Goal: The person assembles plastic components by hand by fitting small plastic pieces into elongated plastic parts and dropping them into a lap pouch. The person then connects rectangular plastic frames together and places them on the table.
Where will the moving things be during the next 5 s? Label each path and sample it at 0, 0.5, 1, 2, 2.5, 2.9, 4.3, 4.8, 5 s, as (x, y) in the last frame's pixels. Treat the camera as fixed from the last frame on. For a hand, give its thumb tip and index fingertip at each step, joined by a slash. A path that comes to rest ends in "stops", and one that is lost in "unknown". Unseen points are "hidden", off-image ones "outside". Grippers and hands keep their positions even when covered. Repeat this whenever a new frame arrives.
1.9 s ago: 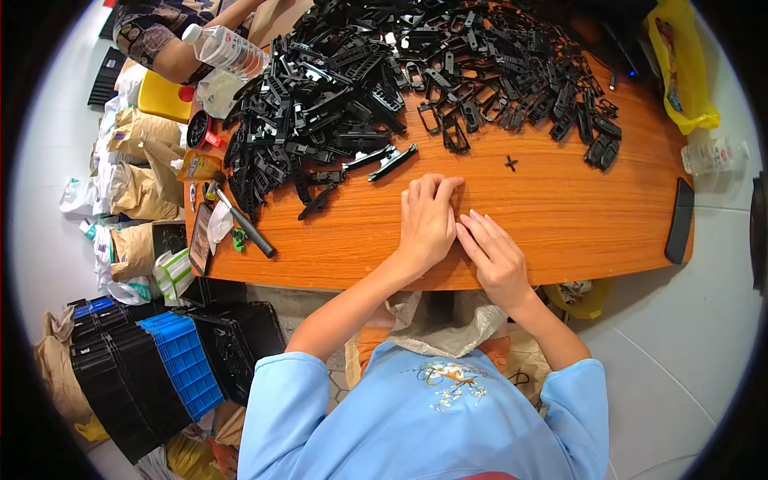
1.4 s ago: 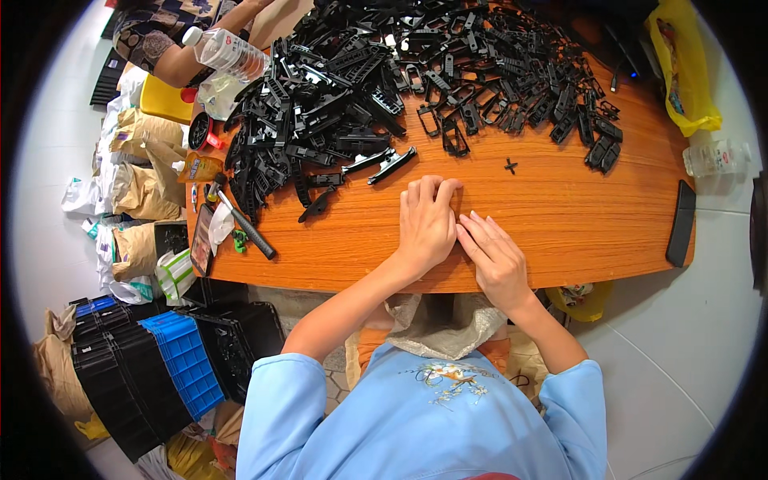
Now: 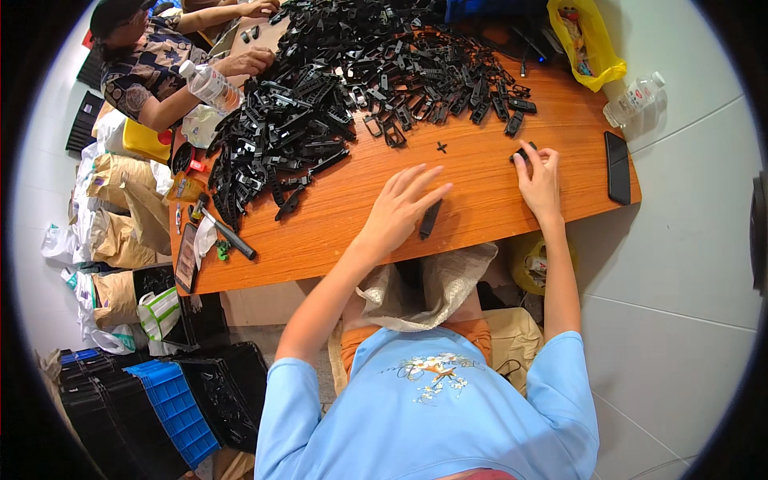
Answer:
elongated black plastic part: (430, 218) (429, 209) (413, 206) hidden hidden hidden hidden hidden hidden
short black plastic cover piece: (523, 152) (485, 180) (427, 203) hidden hidden hidden hidden hidden hidden
elongated black plastic part: (329, 161) (329, 161) (329, 161) (329, 161) (329, 161) (329, 161) (385, 205) (373, 212) (372, 213)
short black plastic cover piece: (514, 124) (514, 124) (514, 124) (514, 124) (514, 124) (514, 124) (520, 153) (387, 208) (388, 210)
left hand: (411, 204)/(442, 181) (408, 217)/(412, 199) (405, 209)/(409, 189) (421, 195)/(422, 168) (425, 193)/(423, 165) (422, 183)/(421, 158) (382, 215)/(368, 186) (386, 220)/(376, 190) (385, 221)/(376, 192)
right hand: (519, 162)/(524, 144) (485, 188)/(491, 171) (431, 216)/(425, 192) (432, 223)/(429, 203) (436, 221)/(430, 201) (434, 214)/(429, 194) (518, 158)/(524, 141) (404, 219)/(396, 197) (407, 219)/(394, 198)

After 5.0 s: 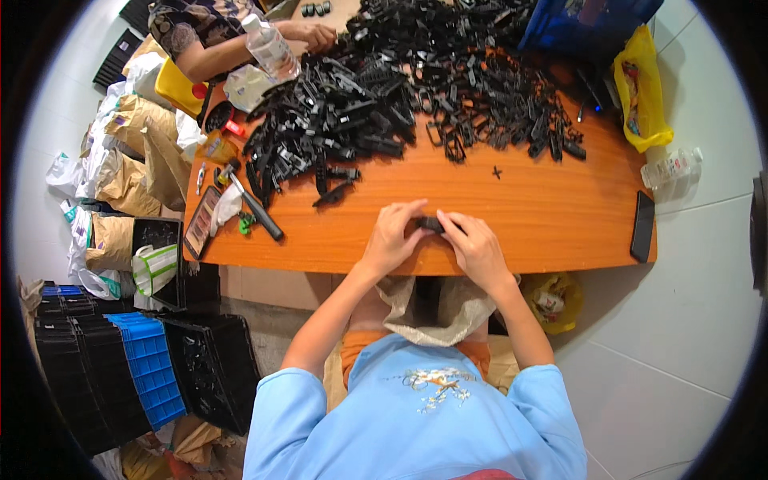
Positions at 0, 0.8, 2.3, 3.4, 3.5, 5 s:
elongated black plastic part: hidden hidden hidden (423, 198) (429, 204) (453, 238)
short black plastic cover piece: (574, 150) (574, 150) (574, 150) (569, 150) (569, 152) (469, 201)
left hand: (424, 232)/(424, 203) (438, 200)/(434, 180) (434, 207)/(438, 184) (414, 199)/(417, 185) (419, 208)/(423, 194) (445, 246)/(452, 207)
right hand: (448, 236)/(442, 213) (456, 240)/(448, 217) (452, 245)/(443, 224) (569, 161)/(573, 148) (567, 164)/(572, 150) (473, 206)/(468, 199)

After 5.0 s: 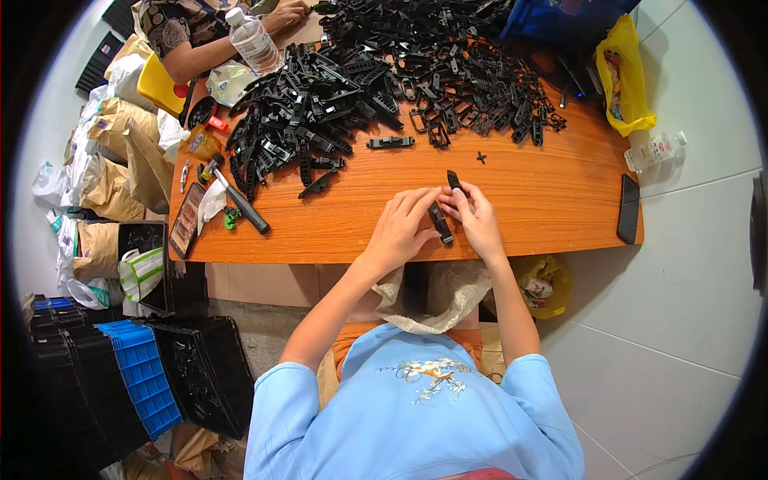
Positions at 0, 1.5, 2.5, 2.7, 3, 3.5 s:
short black plastic cover piece: (455, 184) (457, 226) hidden hidden hidden hidden
left hand: (432, 230)/(437, 190) (454, 188)/(447, 175) (445, 197)/(447, 172) (444, 199)/(447, 172) (441, 198)/(445, 170) (409, 176)/(426, 181)
right hand: (459, 190)/(453, 183) (456, 232)/(451, 209) (452, 233)/(451, 210) (451, 233)/(451, 209) (450, 233)/(449, 210) (439, 267)/(433, 247)

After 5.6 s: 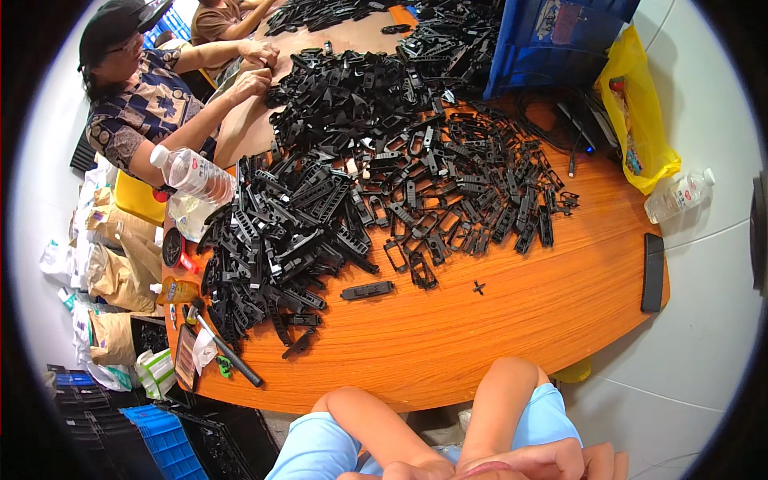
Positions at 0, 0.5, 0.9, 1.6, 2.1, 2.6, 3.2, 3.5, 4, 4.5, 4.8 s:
elongated black plastic part: (367, 290) (367, 290) (367, 290) (367, 290) (367, 290) (367, 290) (377, 279) (411, 315) (419, 338) (439, 344) (430, 346)
short black plastic cover piece: hidden hidden hidden hidden hidden (527, 167) (501, 314) (501, 322) (434, 339) (468, 324) (460, 351)
left hand: (362, 472)/outside outside outside outside/(362, 474) outside/(336, 479) outside (374, 289)/(365, 263) (402, 325)/(403, 309) (421, 339)/(396, 302) (422, 351)/(393, 312) (403, 337)/(382, 311)
right hand: outside outside outside outside (532, 192)/(536, 183) (530, 177)/(537, 161) (495, 321)/(510, 304) (500, 332)/(512, 318) (442, 349)/(439, 325) (465, 336)/(465, 314) (455, 362)/(455, 339)

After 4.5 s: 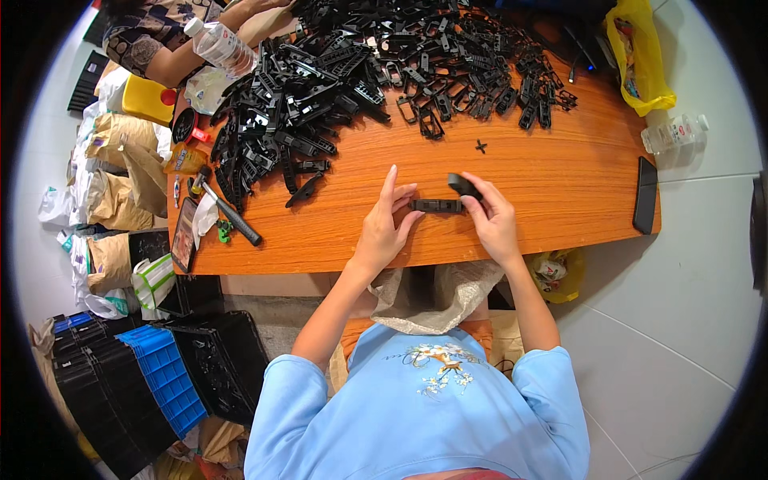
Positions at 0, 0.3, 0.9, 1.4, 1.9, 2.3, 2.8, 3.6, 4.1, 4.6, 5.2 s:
elongated black plastic part: (436, 205) (427, 206) (421, 212) hidden hidden hidden hidden hidden hidden hidden hidden
short black plastic cover piece: (464, 186) (456, 213) (437, 209) hidden hidden hidden hidden hidden hidden hidden hidden
elongated black plastic part: (304, 191) (304, 191) (304, 191) (304, 191) (304, 191) (304, 191) (304, 191) (304, 191) (308, 186) (373, 189) (404, 183)
bunch of black plastic cover pieces: hidden hidden hidden hidden hidden (534, 106) (534, 106) (529, 147) (517, 169) (526, 173) (526, 173)
left hand: (418, 215)/(394, 165) (401, 199)/(383, 165) (418, 219)/(413, 192) (430, 170)/(421, 160) (428, 183)/(424, 166) (431, 175)/(426, 161) (410, 172)/(407, 166) (412, 174)/(409, 170) (319, 188)/(301, 176) (374, 195)/(364, 180) (403, 195)/(394, 177)
right hand: (462, 198)/(463, 176) (452, 224)/(452, 200) (446, 218)/(439, 194) (441, 223)/(438, 200) (439, 229)/(436, 206) (440, 227)/(436, 205) (496, 144)/(504, 114) (508, 154)/(515, 134) (513, 176)/(523, 153) (535, 144)/(543, 132) (520, 62)/(531, 55)

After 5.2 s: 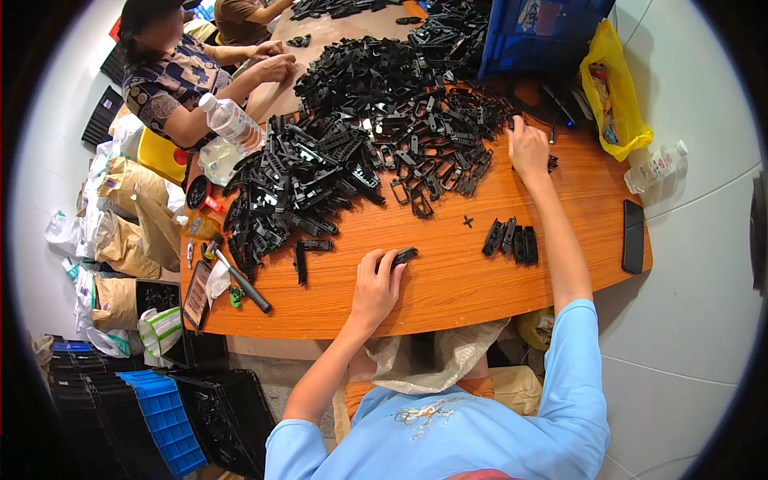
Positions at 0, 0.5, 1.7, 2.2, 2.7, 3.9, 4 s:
elongated black plastic part: (401, 258) (402, 259) (409, 263) (439, 283) (418, 287) hidden hidden
short black plastic cover piece: (511, 124) (551, 140) (456, 260) (459, 259) (467, 272) hidden hidden
left hand: (401, 268)/(392, 251) (404, 269)/(396, 251) (406, 267)/(398, 248) (418, 273)/(437, 250) (405, 292)/(402, 281) (428, 247)/(421, 236) (430, 249)/(423, 237)
right hand: (505, 130)/(515, 122) (567, 135)/(561, 133) (458, 270)/(467, 257) (462, 267)/(471, 251) (471, 283)/(473, 258) (439, 294)/(435, 273) (440, 294)/(436, 274)

